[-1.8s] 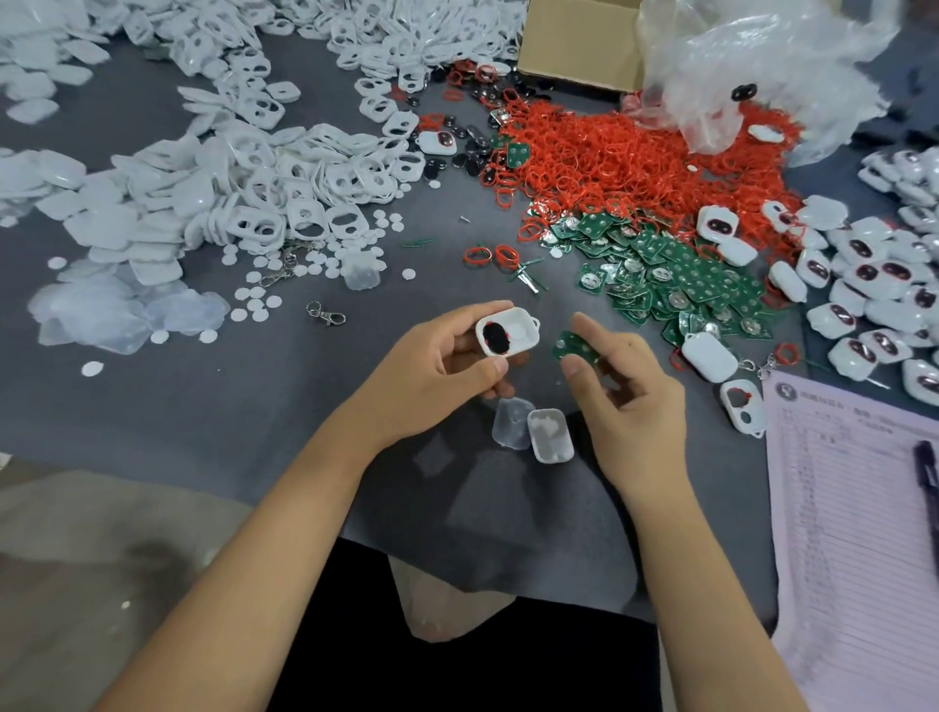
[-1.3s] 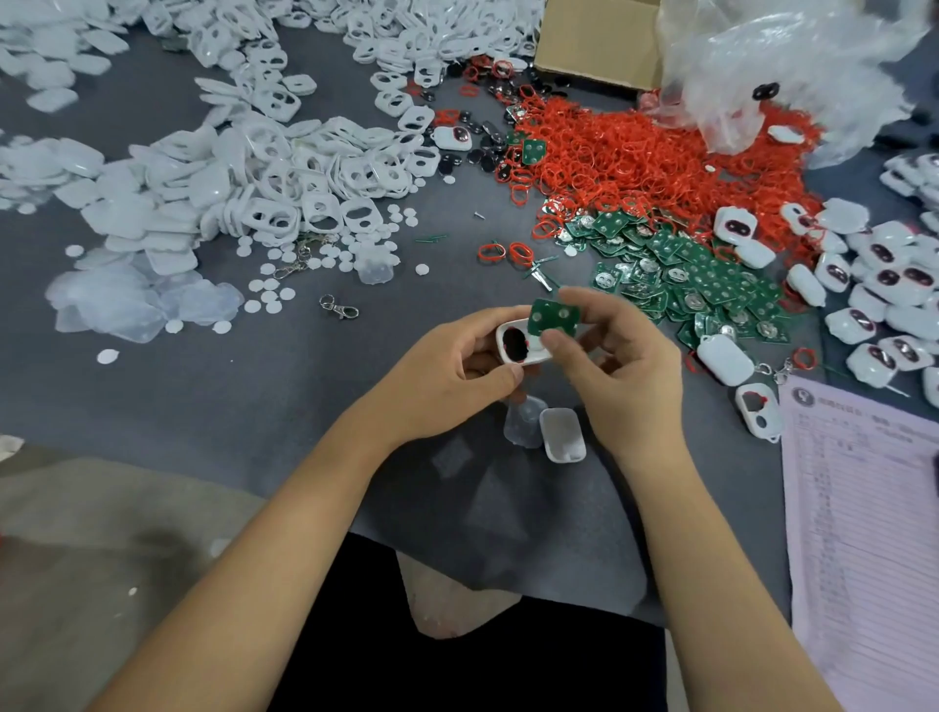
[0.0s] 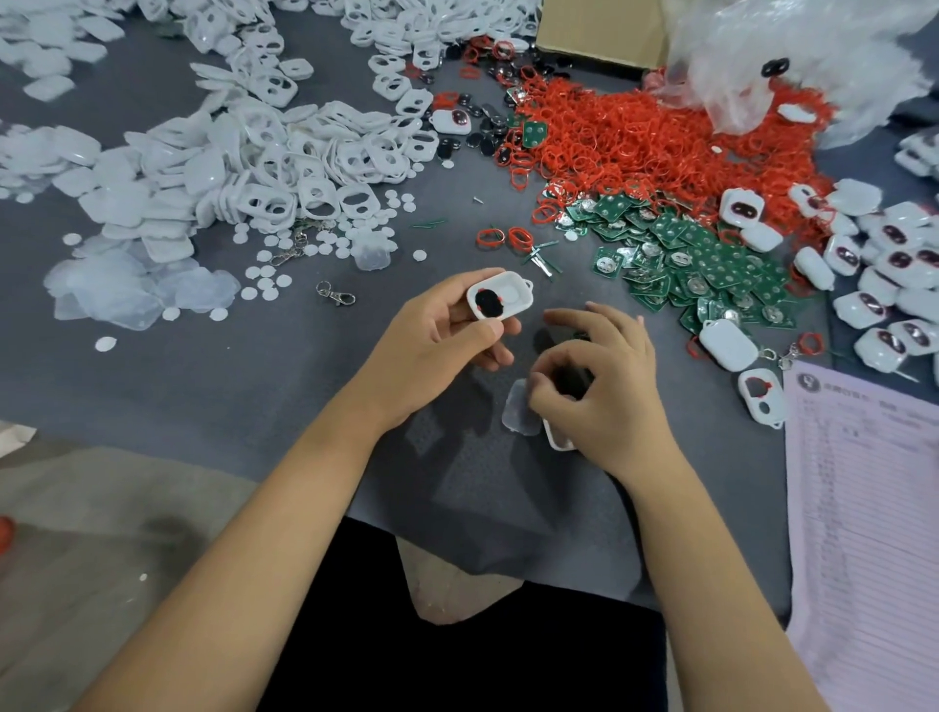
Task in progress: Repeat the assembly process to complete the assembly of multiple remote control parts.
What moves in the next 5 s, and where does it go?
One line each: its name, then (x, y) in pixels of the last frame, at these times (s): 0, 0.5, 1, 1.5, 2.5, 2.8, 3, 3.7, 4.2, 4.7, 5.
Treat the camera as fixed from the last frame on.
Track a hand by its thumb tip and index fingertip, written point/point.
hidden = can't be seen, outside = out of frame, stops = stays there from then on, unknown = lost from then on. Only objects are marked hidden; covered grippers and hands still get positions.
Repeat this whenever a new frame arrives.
white remote front shell with black button: (500, 297) (502, 297) (504, 303) (521, 323) (529, 329) (532, 332) stops
translucent silicone insert: (521, 408) (528, 401) (568, 320) (582, 320) (559, 322) (559, 323) (561, 324) (537, 337) stops
left hand: (490, 326)/(510, 280) (492, 328)/(509, 282) (491, 333)/(505, 287) (504, 348)/(522, 299) (517, 355)/(533, 308) (519, 360)/(532, 311) (522, 363)/(534, 313) (523, 365)/(538, 313) stops
right hand: (538, 380)/(537, 382) (545, 385)/(542, 381) (577, 328)/(571, 318) (596, 313)/(584, 335) (575, 331)/(576, 328) (575, 326)/(577, 313) (583, 320)/(580, 320) (564, 330)/(564, 324) (554, 328)/(562, 339) (551, 336)/(551, 339) (556, 335)/(554, 332)

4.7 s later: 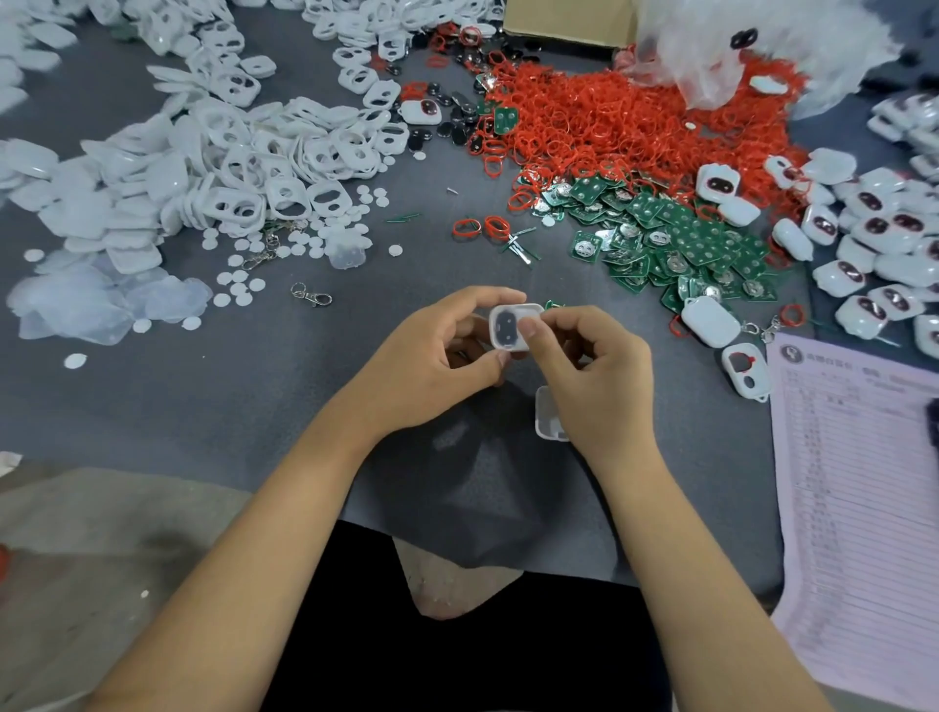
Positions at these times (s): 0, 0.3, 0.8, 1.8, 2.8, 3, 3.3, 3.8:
white remote front shell with black button: (515, 327) (514, 324) (518, 327) (525, 350) (513, 332) (515, 334) stops
green circuit board: hidden hidden (562, 318) (562, 318) (594, 302) (552, 324) (528, 336) (526, 337)
translucent silicone insert: (515, 327) (514, 324) (518, 327) (522, 350) (511, 332) (512, 334) hidden hidden
left hand: (507, 353)/(522, 298) (504, 351)/(519, 296) (505, 354)/(523, 297) (521, 343)/(538, 337) (485, 336)/(525, 314) (480, 339)/(529, 320) (488, 335)/(532, 319) (492, 335)/(534, 317)
right hand: (531, 324)/(531, 327) (535, 322)/(533, 319) (535, 327)/(548, 318) (646, 334)/(631, 334) (592, 318)/(617, 292) (550, 343)/(573, 311) (535, 350)/(548, 318) (534, 348)/(545, 319)

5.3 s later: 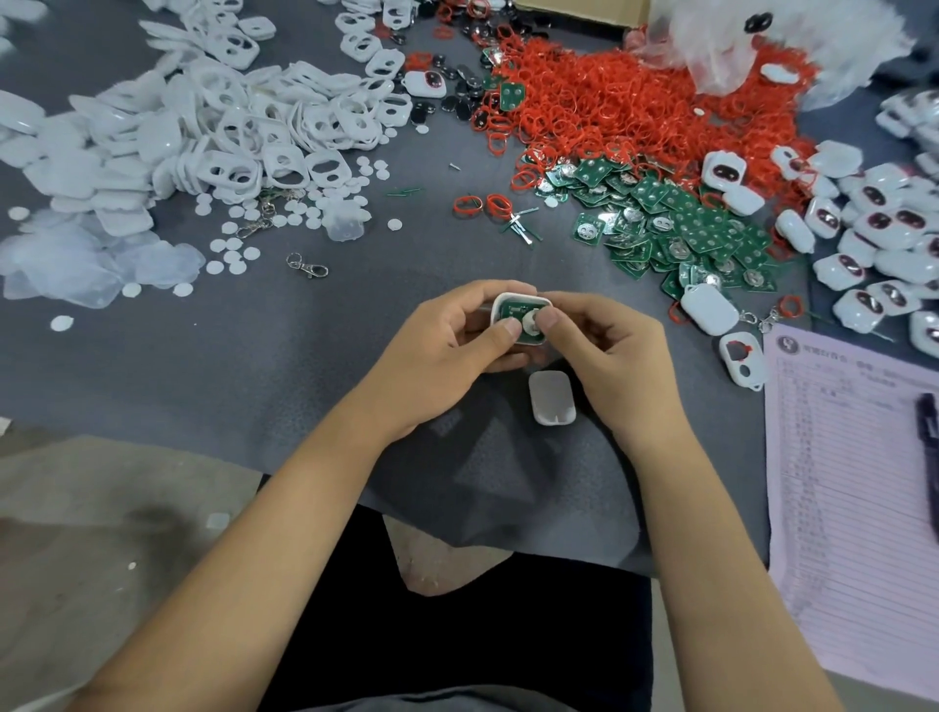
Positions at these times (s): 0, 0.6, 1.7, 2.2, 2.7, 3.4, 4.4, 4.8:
white remote front shell with black button: (521, 319) (519, 323) (516, 323) (510, 325) (507, 326) (512, 318) (495, 311) (494, 307)
green circuit board: (521, 319) (519, 323) (515, 321) (509, 322) (504, 323) (511, 318) (489, 311) (489, 307)
white remote back cover: (552, 398) (552, 398) (552, 398) (552, 398) (552, 398) (552, 398) (595, 320) (575, 308)
left hand: (511, 325)/(534, 299) (504, 322)/(530, 305) (516, 323)/(528, 311) (517, 330)/(529, 317) (520, 330)/(527, 316) (495, 326)/(523, 300) (500, 309)/(504, 298) (495, 306)/(506, 292)
right hand: (547, 315)/(536, 304) (539, 322)/(532, 317) (576, 323)/(558, 300) (546, 324)/(539, 319) (552, 323)/(536, 325) (564, 316)/(551, 309) (576, 331)/(578, 337) (571, 321)/(567, 313)

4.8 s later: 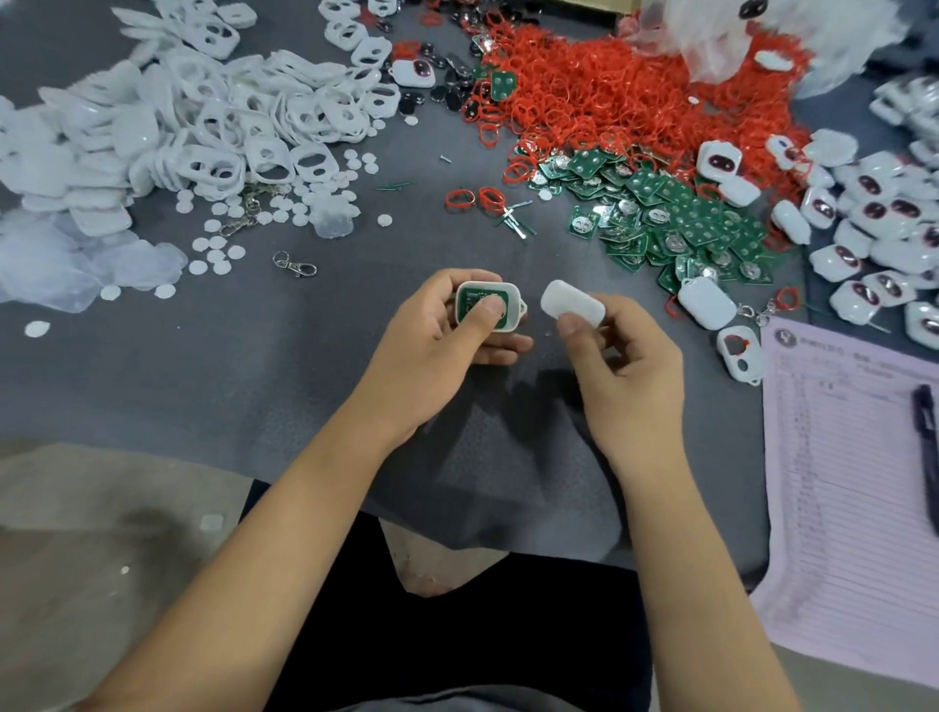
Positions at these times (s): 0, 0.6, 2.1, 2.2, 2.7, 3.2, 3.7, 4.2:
white remote front shell with black button: (489, 305) (509, 317) (507, 328) stops
green circuit board: (484, 305) (503, 317) hidden hidden hidden hidden hidden hidden
white remote back cover: (572, 305) (585, 315) (509, 318) stops
left hand: (490, 304)/(501, 289) (511, 314)/(509, 306) (475, 296)/(530, 308) (474, 297)/(526, 305) (474, 291)/(525, 303) (483, 298)/(530, 297) (496, 302)/(516, 306) (497, 307)/(518, 302)
right hand: (568, 318)/(564, 310) (567, 317)/(592, 333) (510, 342)/(525, 290) (512, 341)/(526, 291) (513, 341)/(524, 291) (508, 345)/(516, 295) (539, 317)/(534, 286) (532, 302)/(525, 313)

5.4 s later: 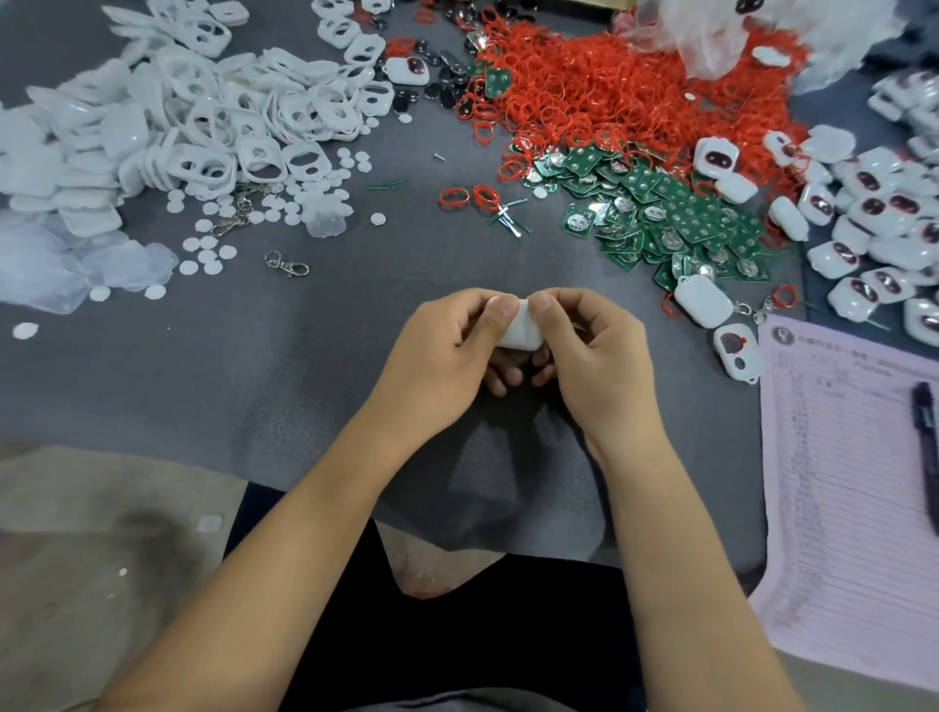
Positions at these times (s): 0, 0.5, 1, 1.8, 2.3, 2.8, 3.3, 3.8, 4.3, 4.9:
white remote front shell with black button: (518, 326) (531, 307) (533, 308) (535, 305) (525, 311) (523, 318) (511, 322) (512, 326) (506, 332) (506, 320)
white remote back cover: (518, 323) (531, 299) (533, 302) (535, 301) (525, 307) (527, 302) hidden hidden hidden hidden
left hand: (501, 297)/(517, 317) (507, 304)/(517, 337) (515, 308)/(515, 360) (520, 302)/(511, 358) (518, 321)/(524, 288) (497, 305)/(510, 296) (479, 296)/(504, 296) (492, 316)/(508, 288) (493, 324)/(498, 307) (490, 313)/(503, 293)
right hand: (544, 299)/(530, 307) (550, 305)/(543, 293) (543, 304)/(527, 284) (547, 309)/(532, 279) (554, 300)/(531, 289) (538, 313)/(528, 295) (530, 315)/(523, 317) (525, 318)/(509, 305) (520, 323)/(504, 319) (523, 311)/(510, 306)

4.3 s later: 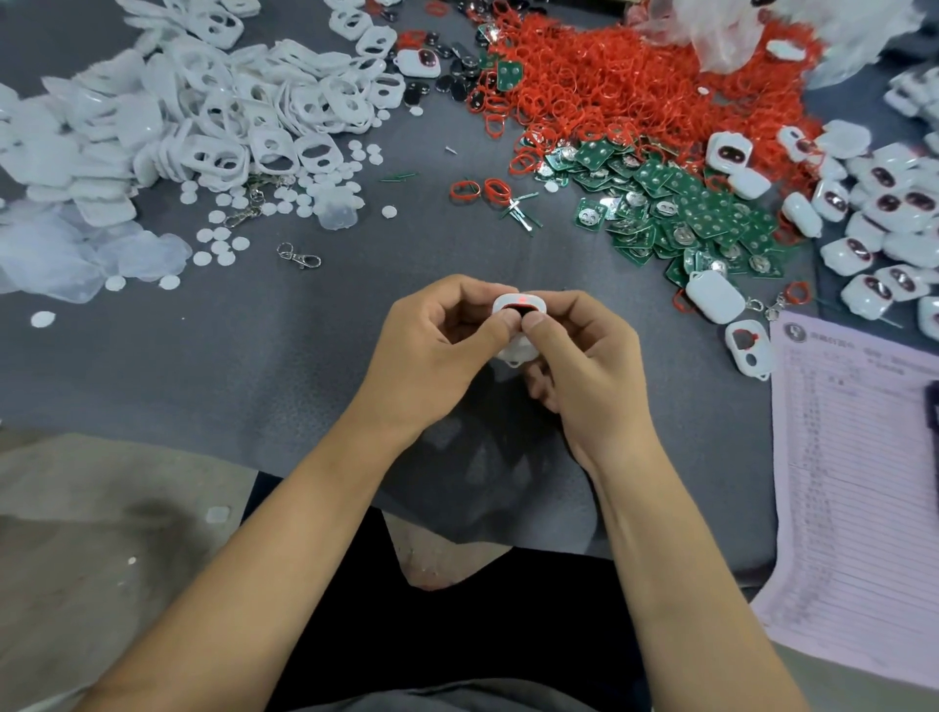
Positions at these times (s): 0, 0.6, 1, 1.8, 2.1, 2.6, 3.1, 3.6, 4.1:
white remote front shell with black button: (518, 326) (519, 314) (510, 315) (514, 307) (513, 297) (526, 299) (545, 298) (745, 343) (813, 472)
left hand: (505, 317)/(510, 301) (503, 306)/(516, 286) (500, 304)/(505, 292) (498, 302)/(508, 284) (488, 296)/(500, 280) (500, 302)/(516, 281) (512, 281)/(527, 276) (721, 317)/(739, 320) (823, 309)/(795, 356)
right hand: (533, 316)/(517, 312) (536, 305)/(524, 299) (528, 296)/(513, 298) (531, 299)/(518, 293) (531, 312)/(521, 291) (531, 315)/(523, 311) (547, 315)/(542, 303) (733, 367)/(717, 353) (839, 466)/(804, 475)

